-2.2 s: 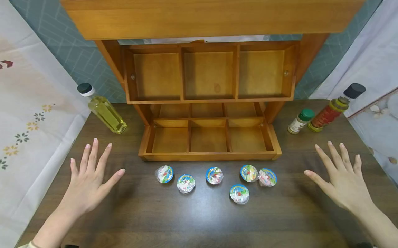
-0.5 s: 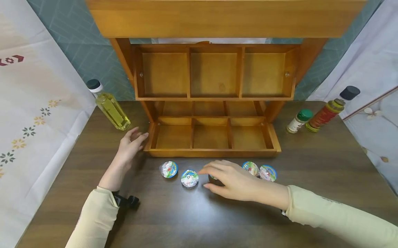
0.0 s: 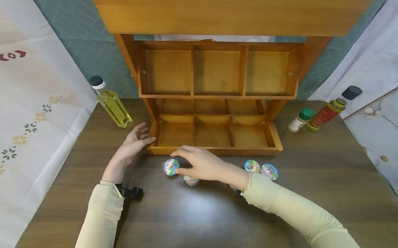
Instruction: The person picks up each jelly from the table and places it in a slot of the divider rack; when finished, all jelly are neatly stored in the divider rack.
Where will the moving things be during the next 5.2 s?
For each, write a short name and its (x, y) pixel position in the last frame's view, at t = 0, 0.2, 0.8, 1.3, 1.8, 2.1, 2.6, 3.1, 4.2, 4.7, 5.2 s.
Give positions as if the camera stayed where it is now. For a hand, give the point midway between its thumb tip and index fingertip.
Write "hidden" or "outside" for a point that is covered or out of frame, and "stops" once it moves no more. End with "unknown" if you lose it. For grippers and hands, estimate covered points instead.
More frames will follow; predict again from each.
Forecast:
small jelly cup with colorful lid: (171, 167) (171, 167) (170, 167) (168, 168) (180, 164) (185, 141) (177, 125) (170, 125) (171, 129) stops
right hand: (171, 165) (167, 164) (162, 168) (161, 169) (171, 167) (177, 145) (169, 129) (165, 128) (169, 132) (176, 141) (186, 166)

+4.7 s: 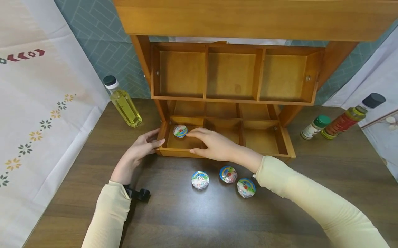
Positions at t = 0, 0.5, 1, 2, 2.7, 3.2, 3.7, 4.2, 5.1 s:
small jelly cup with colorful lid: (200, 180) (200, 180) (200, 180) (199, 180) (199, 181) (201, 170) (194, 141) stops
right hand: (186, 143) (195, 170) (197, 184) (193, 182) (194, 183) (194, 171) (187, 143) stops

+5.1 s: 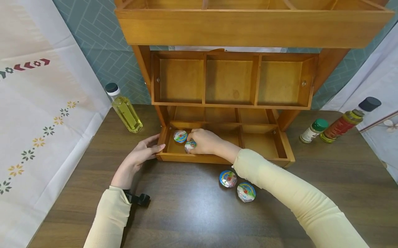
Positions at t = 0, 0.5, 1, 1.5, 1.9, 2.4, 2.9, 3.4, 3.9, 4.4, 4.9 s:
small pink jelly cup with colorful lid: (228, 178) (228, 178) (228, 178) (228, 178) (228, 178) (228, 178) (229, 177) (229, 175) (226, 160) (222, 141) (216, 140)
right hand: (186, 147) (188, 146) (199, 151) (218, 170) (226, 180) (225, 180) (226, 179) (226, 177) (223, 162) (218, 143) (213, 141)

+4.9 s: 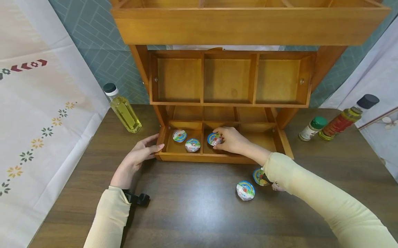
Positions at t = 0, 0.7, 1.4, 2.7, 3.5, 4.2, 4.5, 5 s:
small jelly cup with colorful lid: (246, 191) (246, 191) (246, 191) (245, 191) (246, 182) (241, 152) (236, 144) (231, 142)
right hand: (212, 140) (215, 140) (226, 154) (241, 192) (242, 184) (238, 156) (232, 145) (227, 144)

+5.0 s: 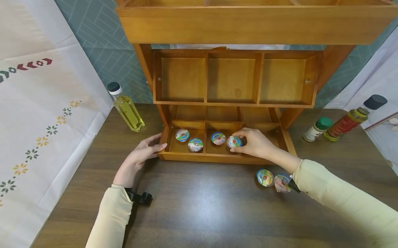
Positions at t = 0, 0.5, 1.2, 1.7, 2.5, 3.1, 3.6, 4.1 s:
small yellow jelly cup with colorful lid: (265, 178) (265, 178) (265, 178) (265, 178) (265, 177) (265, 177) (265, 177) (262, 160)
right hand: (230, 144) (229, 146) (242, 149) (255, 159) (262, 177) (259, 179) (260, 179) (258, 162)

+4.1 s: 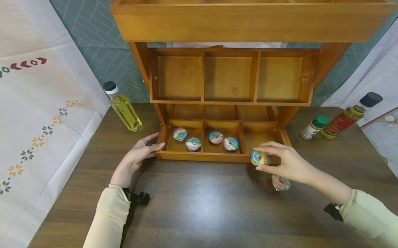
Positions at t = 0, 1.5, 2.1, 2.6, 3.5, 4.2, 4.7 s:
small yellow jelly cup with colorful lid: (259, 158) (251, 135) stops
small pink jelly cup with colorful lid: (281, 183) (281, 183) (281, 183) (281, 183) (281, 182) (283, 172) (273, 144)
right hand: (255, 161) (250, 136) (263, 154) (271, 172) (275, 184) (278, 173) (271, 147)

